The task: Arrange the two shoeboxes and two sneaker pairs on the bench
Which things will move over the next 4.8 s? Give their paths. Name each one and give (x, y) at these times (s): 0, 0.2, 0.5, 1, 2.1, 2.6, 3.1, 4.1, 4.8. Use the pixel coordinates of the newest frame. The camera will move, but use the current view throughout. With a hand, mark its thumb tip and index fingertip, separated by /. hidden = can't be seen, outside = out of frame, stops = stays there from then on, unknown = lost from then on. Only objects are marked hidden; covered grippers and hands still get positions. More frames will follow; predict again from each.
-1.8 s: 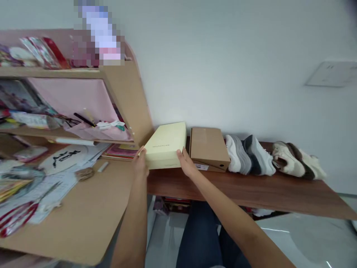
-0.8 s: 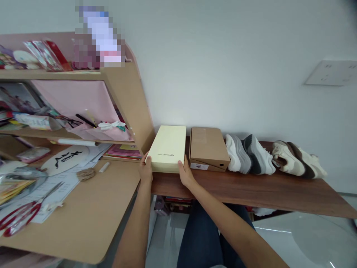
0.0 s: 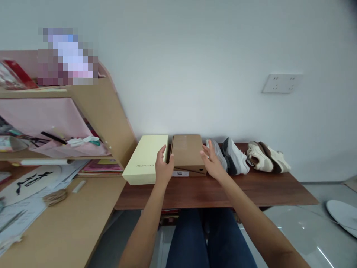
brown cardboard shoebox: (187, 154) (187, 154) (188, 153) (187, 153) (185, 153) (188, 151) (189, 154) (187, 144) (187, 154)
left hand: (172, 155)/(165, 146) (175, 157)/(169, 148) (178, 160)/(170, 154) (175, 161)/(173, 160) (189, 153)/(184, 145) (188, 158)/(185, 151) (174, 171)/(175, 168) (168, 154)/(167, 152) (170, 165)/(167, 161)
right hand: (201, 153)/(210, 140) (202, 153)/(211, 142) (201, 155)/(208, 146) (198, 159)/(202, 152) (198, 167)/(195, 161) (193, 154)/(195, 144) (198, 153)/(198, 144) (210, 154)/(206, 146) (208, 168)/(204, 160)

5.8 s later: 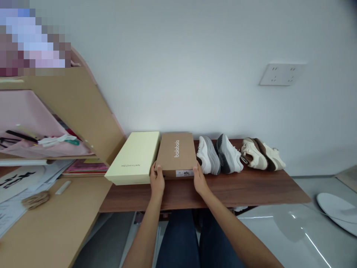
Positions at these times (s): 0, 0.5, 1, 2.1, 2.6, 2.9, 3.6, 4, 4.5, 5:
white sneaker with gray sole: (208, 155) (208, 155) (208, 155) (210, 154) (208, 154) (213, 151) (207, 144) (207, 148) (206, 149) (205, 153)
white sneaker with gray sole: (229, 155) (229, 155) (229, 155) (229, 154) (228, 155) (230, 150) (229, 145) (225, 147) (223, 149) (228, 150)
left hand: (158, 165)/(157, 162) (158, 163)/(157, 159) (162, 157)/(158, 149) (209, 169)/(204, 158) (207, 170)/(203, 163) (210, 165)/(208, 157) (213, 163)/(215, 157) (213, 165)/(215, 160) (213, 166)/(214, 161) (237, 162)/(237, 152)
right hand: (195, 167)/(195, 159) (194, 163)/(194, 157) (201, 159)/(202, 152) (242, 160)/(239, 155) (235, 162)/(232, 163) (238, 157)/(235, 156) (230, 157)/(230, 154) (226, 162)/(225, 158) (225, 162)/(225, 159) (256, 153)/(255, 151)

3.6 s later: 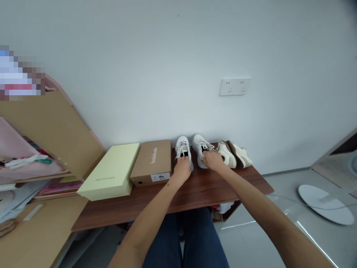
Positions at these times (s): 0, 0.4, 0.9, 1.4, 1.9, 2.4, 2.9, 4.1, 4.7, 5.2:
white sneaker with gray sole: (183, 150) (184, 154) (183, 155) (187, 158) stops
cream sneaker with brown sole: (227, 155) (227, 155) (227, 155) (227, 155) (227, 153) (226, 153) (224, 149) (219, 150) stops
cream sneaker with brown sole: (241, 155) (241, 155) (241, 155) (241, 155) (240, 153) (239, 154) (243, 148) (232, 149) stops
left hand: (187, 167)/(190, 161) (188, 170)/(190, 165) (188, 170)/(189, 166) (206, 164)/(207, 155) (227, 168)/(225, 160) (226, 168)/(223, 166) (228, 159)/(228, 159) (225, 162)/(226, 159) (225, 162)/(226, 159) (226, 159)/(227, 154)
right hand: (202, 160)/(203, 158) (199, 165)/(200, 162) (199, 166)/(200, 163) (222, 154)/(222, 152) (249, 161)/(249, 158) (245, 166)/(245, 161) (247, 159)/(245, 153) (238, 160)/(234, 156) (238, 161)/(234, 155) (237, 158)/(234, 151)

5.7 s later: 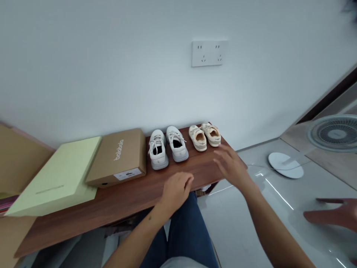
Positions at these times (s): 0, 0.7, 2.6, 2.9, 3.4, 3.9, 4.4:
white sneaker with gray sole: (158, 149) (158, 149) (158, 149) (158, 149) (165, 144) (161, 148) (161, 148)
white sneaker with gray sole: (177, 144) (177, 144) (177, 144) (177, 144) (183, 138) (182, 144) (182, 144)
cream sneaker with brown sole: (197, 138) (197, 138) hidden (205, 139) stops
left hand: (190, 179)/(192, 180) (158, 213)/(167, 217) unknown
right hand: (216, 162)/(213, 153) (189, 203)/(189, 213) unknown

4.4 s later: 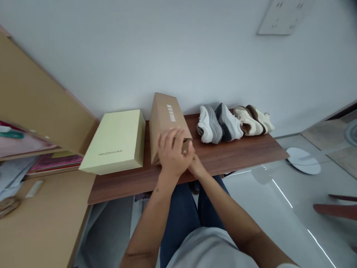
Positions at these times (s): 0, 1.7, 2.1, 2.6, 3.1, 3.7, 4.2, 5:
pale yellow shoebox: (115, 141) (106, 138) (118, 138) (122, 146) (124, 142) stops
brown cardboard shoebox: (168, 125) (176, 133) stops
left hand: (190, 146)/(186, 133) (94, 160)/(82, 149) (99, 166)/(103, 152) (94, 169)/(85, 164) (101, 162)/(101, 163) (113, 192)/(109, 186) (130, 212)/(137, 230) (85, 175)/(79, 166)
right hand: (187, 147)/(182, 144) (129, 159)/(135, 150) (133, 161)/(145, 140) (137, 177)/(147, 155) (138, 166)/(146, 148) (151, 195)/(148, 181) (182, 205)/(192, 223) (129, 169)/(137, 142)

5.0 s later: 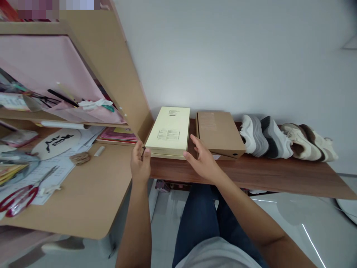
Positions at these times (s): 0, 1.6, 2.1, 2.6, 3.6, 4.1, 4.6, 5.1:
pale yellow shoebox: (169, 132) (169, 131) (169, 130) (163, 129) (167, 129) (168, 129) (178, 129) (175, 128)
left hand: (148, 149)/(141, 141) (151, 140)/(153, 140) (150, 137)/(153, 136) (146, 135)/(143, 129) (157, 138)/(141, 128) (141, 141)/(155, 135) (160, 147)/(160, 147) (148, 142)/(151, 141)
right hand: (184, 153)/(190, 133) (175, 142)/(188, 134) (177, 142)/(182, 135) (174, 144)/(174, 138) (176, 136)/(176, 128) (170, 137)/(181, 123) (187, 139)/(185, 129) (187, 141)/(184, 130)

